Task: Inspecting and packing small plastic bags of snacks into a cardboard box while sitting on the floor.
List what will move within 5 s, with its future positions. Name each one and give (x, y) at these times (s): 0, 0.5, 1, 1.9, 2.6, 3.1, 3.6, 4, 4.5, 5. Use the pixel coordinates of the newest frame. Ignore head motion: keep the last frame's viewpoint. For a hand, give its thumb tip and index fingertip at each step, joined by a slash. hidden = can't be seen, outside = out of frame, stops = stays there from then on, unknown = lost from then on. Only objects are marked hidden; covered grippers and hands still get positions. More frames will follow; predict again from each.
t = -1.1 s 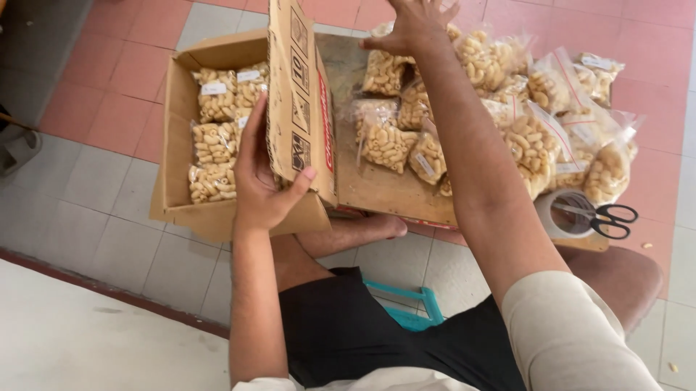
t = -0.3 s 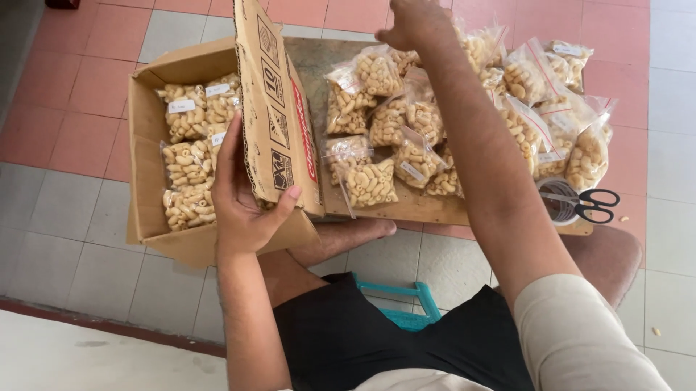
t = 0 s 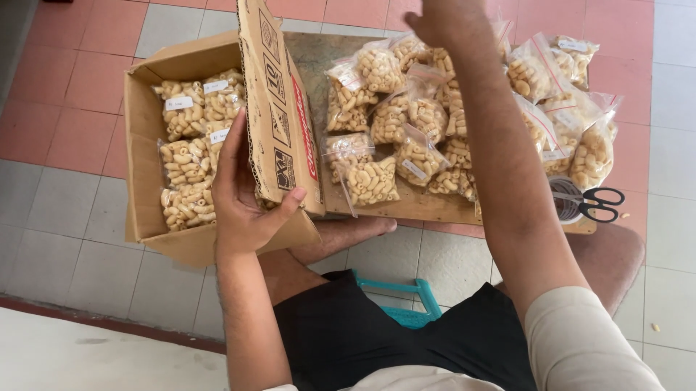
small zip bag of snacks: (474, 55) (465, 61) (484, 124) (529, 277) (500, 254) (515, 262) (507, 252) (501, 253) (477, 251) (493, 247)
left hand: (300, 185)/(240, 115) (327, 203)/(301, 130) (343, 186)/(327, 171) (468, 246)/(451, 200) (447, 210)/(435, 198) (462, 210)/(453, 202) (459, 206)/(445, 197) (459, 210)/(441, 187) (442, 200)/(432, 197) (463, 197)/(453, 190)
right hand: (396, 21)/outside (471, 15)/(464, 16) unknown

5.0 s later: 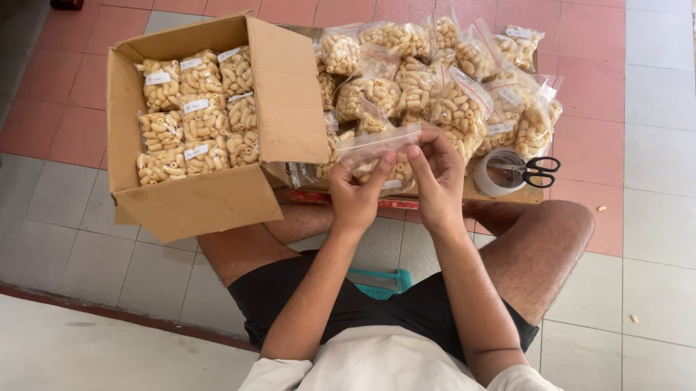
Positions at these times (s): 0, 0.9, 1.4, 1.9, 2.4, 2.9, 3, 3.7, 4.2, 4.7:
small zip bag of snacks: (383, 161) (396, 150) (385, 159) (379, 183) (401, 184) (376, 179) (367, 181) (215, 112) (236, 113) (237, 113)
left hand: (400, 154)/(393, 150) (392, 140)/(389, 138) (361, 143)/(375, 158) (343, 159)/(312, 148) (370, 199)/(388, 174) (363, 208)/(348, 160) (355, 209)/(335, 161) (208, 108)/(184, 89) (236, 109)/(221, 120) (235, 111)/(226, 95)
right hand: (409, 144)/(410, 144) (422, 148)/(445, 128) (394, 170)/(395, 138) (374, 202)/(390, 168) (395, 202)/(427, 163) (377, 204)/(413, 144) (373, 206)/(403, 144) (373, 175)/(382, 138) (370, 174)/(374, 142) (373, 171)/(375, 142)

